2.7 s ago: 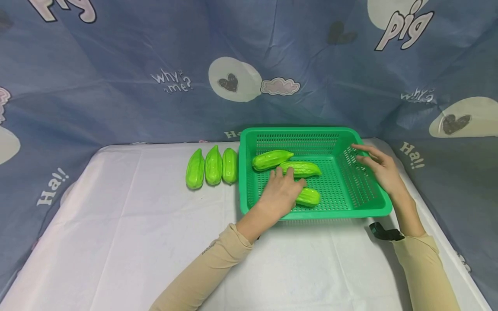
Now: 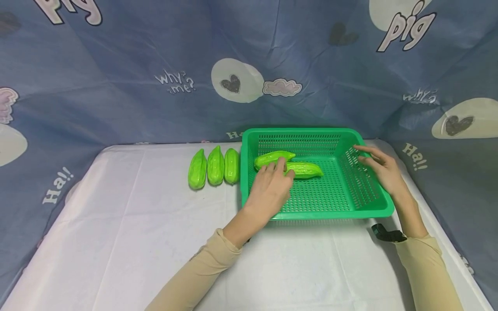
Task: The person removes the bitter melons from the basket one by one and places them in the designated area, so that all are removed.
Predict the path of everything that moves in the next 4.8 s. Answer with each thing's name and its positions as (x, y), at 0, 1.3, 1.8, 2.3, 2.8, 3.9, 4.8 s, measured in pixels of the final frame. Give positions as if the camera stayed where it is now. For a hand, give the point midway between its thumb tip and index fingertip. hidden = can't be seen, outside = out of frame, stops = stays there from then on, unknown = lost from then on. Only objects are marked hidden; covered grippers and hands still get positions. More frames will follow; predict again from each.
green bitter melon: hidden hidden (249, 156) (232, 151) (209, 145) (181, 170) (184, 171)
left hand: (282, 182) (265, 166) (253, 159) (243, 153) (215, 146) (182, 154) (184, 156)

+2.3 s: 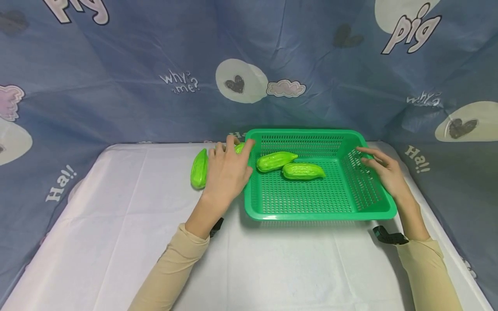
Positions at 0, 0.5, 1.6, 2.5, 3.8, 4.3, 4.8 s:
green bitter melon: (235, 151) (212, 145) (184, 169) stops
left hand: (246, 153) (218, 146) (185, 154) (187, 156) (257, 162) (269, 166) (280, 168)

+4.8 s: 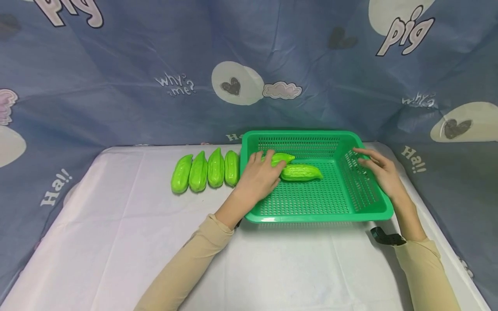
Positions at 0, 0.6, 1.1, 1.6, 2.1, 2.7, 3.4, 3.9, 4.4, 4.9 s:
green bitter melon: (277, 160) (277, 160) (281, 165) (280, 168) (281, 176) (282, 179) (284, 172) (285, 161) (274, 152) (226, 134)
left hand: (277, 170) (279, 172) (275, 170) (276, 169) (278, 172) (282, 180) (285, 170) (286, 157) (276, 147) (227, 128)

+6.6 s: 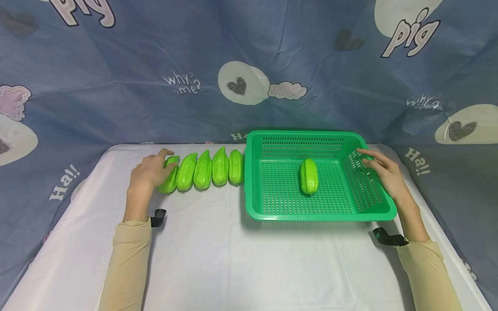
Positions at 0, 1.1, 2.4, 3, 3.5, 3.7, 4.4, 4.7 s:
left hand: (169, 158) (173, 155) (233, 144) (276, 168) (296, 182) (301, 183) (311, 191) (309, 191)

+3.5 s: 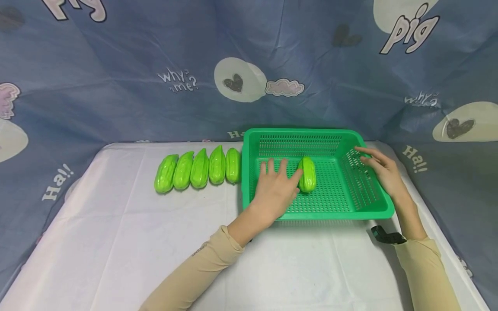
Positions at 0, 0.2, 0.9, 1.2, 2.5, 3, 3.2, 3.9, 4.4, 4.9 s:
green bitter melon: (307, 175) (307, 175) (306, 173) (306, 173) (300, 181) (301, 181) (300, 181) (303, 179) (293, 173) (283, 159)
left hand: (294, 181) (299, 182) (309, 189) (307, 189) (301, 191) (301, 191) (302, 189) (300, 181) (290, 177) (279, 159)

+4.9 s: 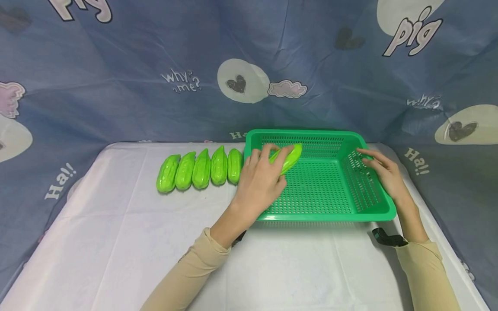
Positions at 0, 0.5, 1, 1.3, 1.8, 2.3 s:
green bitter melon: (286, 160) (244, 140) (183, 139) (151, 145) (142, 164) (151, 173)
left hand: (282, 160) (241, 138) (178, 130) (149, 138) (137, 151) (144, 158)

